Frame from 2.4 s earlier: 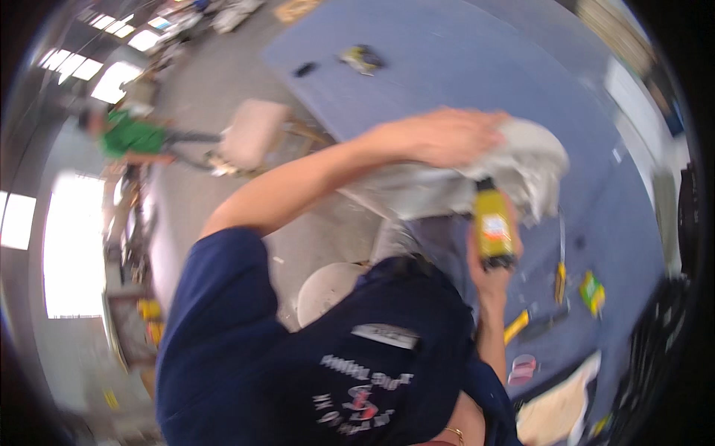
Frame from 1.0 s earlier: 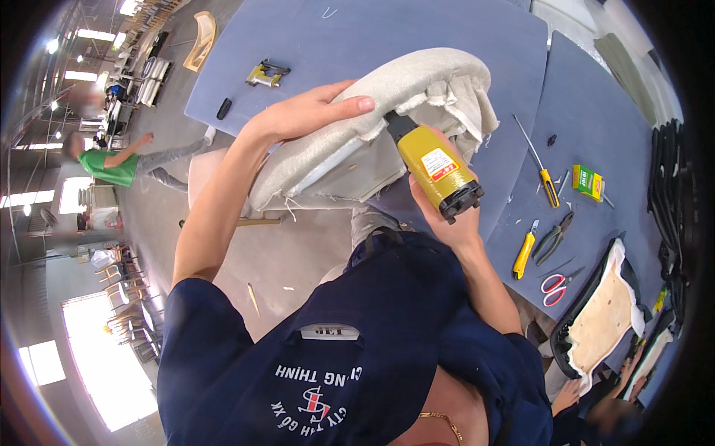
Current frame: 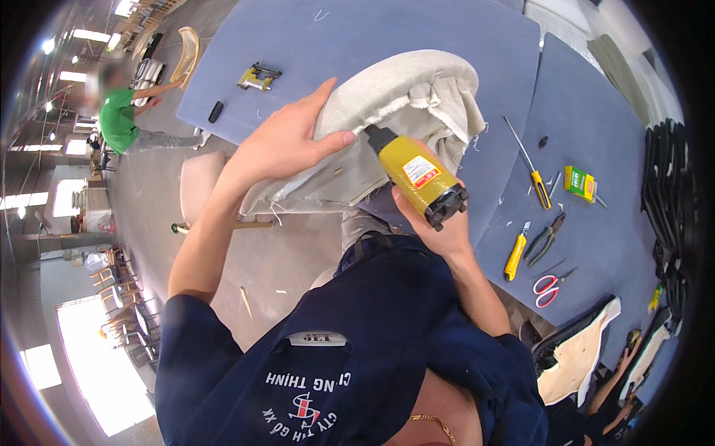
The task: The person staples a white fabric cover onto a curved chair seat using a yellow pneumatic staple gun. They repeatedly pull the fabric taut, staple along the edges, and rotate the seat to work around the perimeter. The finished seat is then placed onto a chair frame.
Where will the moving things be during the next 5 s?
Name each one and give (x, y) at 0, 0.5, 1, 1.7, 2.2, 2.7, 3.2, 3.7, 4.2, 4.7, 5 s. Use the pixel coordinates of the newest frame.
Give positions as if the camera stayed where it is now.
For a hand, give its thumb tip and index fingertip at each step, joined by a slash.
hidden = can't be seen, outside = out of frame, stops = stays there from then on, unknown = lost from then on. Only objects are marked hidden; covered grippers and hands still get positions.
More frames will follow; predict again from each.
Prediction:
white upholstered chair seat: (363, 132) (377, 129) (367, 133) (408, 224) (358, 128) (357, 127) (357, 121) (352, 110) (350, 117) (361, 132) (362, 132)
yellow pneumatic staple gun: (417, 176) (397, 188) (395, 188) (448, 209) (467, 216) stops
left hand: (349, 139)/(331, 83) (345, 137)/(335, 88) (344, 156)/(334, 93) (332, 186)/(339, 192) (310, 183)/(289, 185) (311, 144)/(290, 136) (320, 112)/(304, 104) (321, 115)/(306, 106) (313, 136)/(300, 122) (314, 63)/(302, 55) (292, 63)/(280, 58)
right hand: (393, 200)/(406, 145) (381, 199)/(392, 142) (381, 210)/(384, 149) (521, 188)/(513, 173) (464, 94)/(478, 93) (400, 161)/(428, 148) (391, 74)/(418, 70) (285, 93)/(293, 78) (401, 74)/(422, 71) stops

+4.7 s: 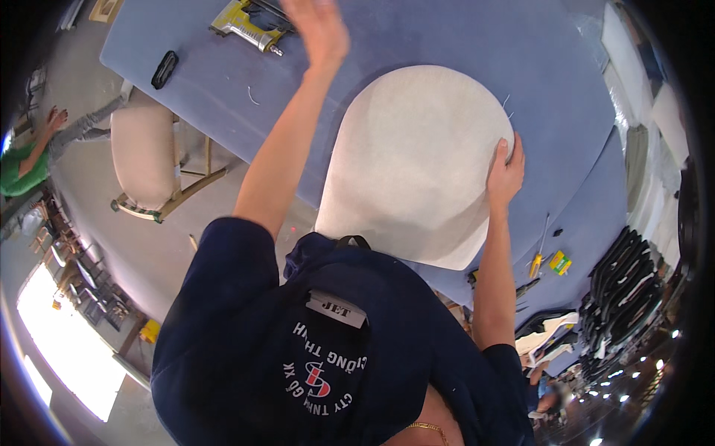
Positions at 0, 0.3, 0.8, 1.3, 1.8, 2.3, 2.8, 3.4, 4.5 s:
white upholstered chair seat: (413, 169) (412, 170) (414, 168) (422, 171) (423, 173) (416, 164) (407, 155) (416, 141) (422, 136)
left hand: (373, 30)/(354, 6) (345, 28)/(318, 3) (344, 72)/(325, 50) (357, 93)/(367, 88) (370, 87)/(379, 89) (423, 84)/(420, 61) (328, 176)/(319, 159) (343, 136)/(330, 104) unknown
right hand: (504, 141)/(517, 135) (503, 142)/(515, 135) (503, 138)/(515, 132) (505, 141)/(516, 133) (507, 140)/(517, 133) (504, 146)/(518, 140) (476, 238)/(480, 229) (468, 253)/(467, 237) (452, 242)/(454, 234)

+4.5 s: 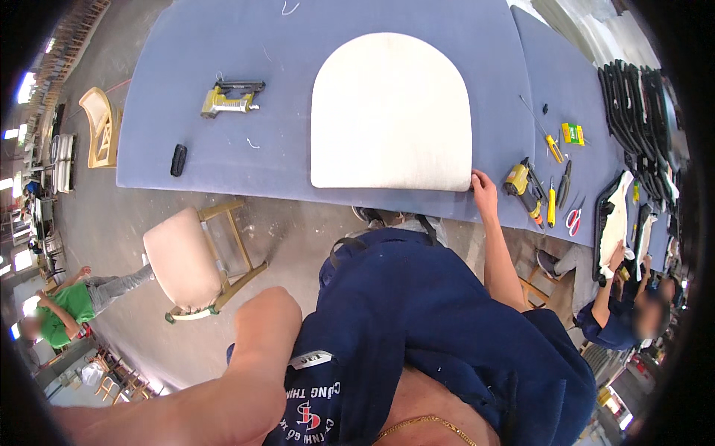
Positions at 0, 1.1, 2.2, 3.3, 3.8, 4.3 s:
white upholstered chair seat: (390, 115) (354, 182) (181, 324) (138, 324) (113, 298) (94, 269)
right hand: (473, 176)/(471, 172) (443, 144)/(427, 150) (185, 285)/(191, 290) (143, 316)/(148, 313) (114, 292)/(122, 287) (96, 271)/(102, 263)

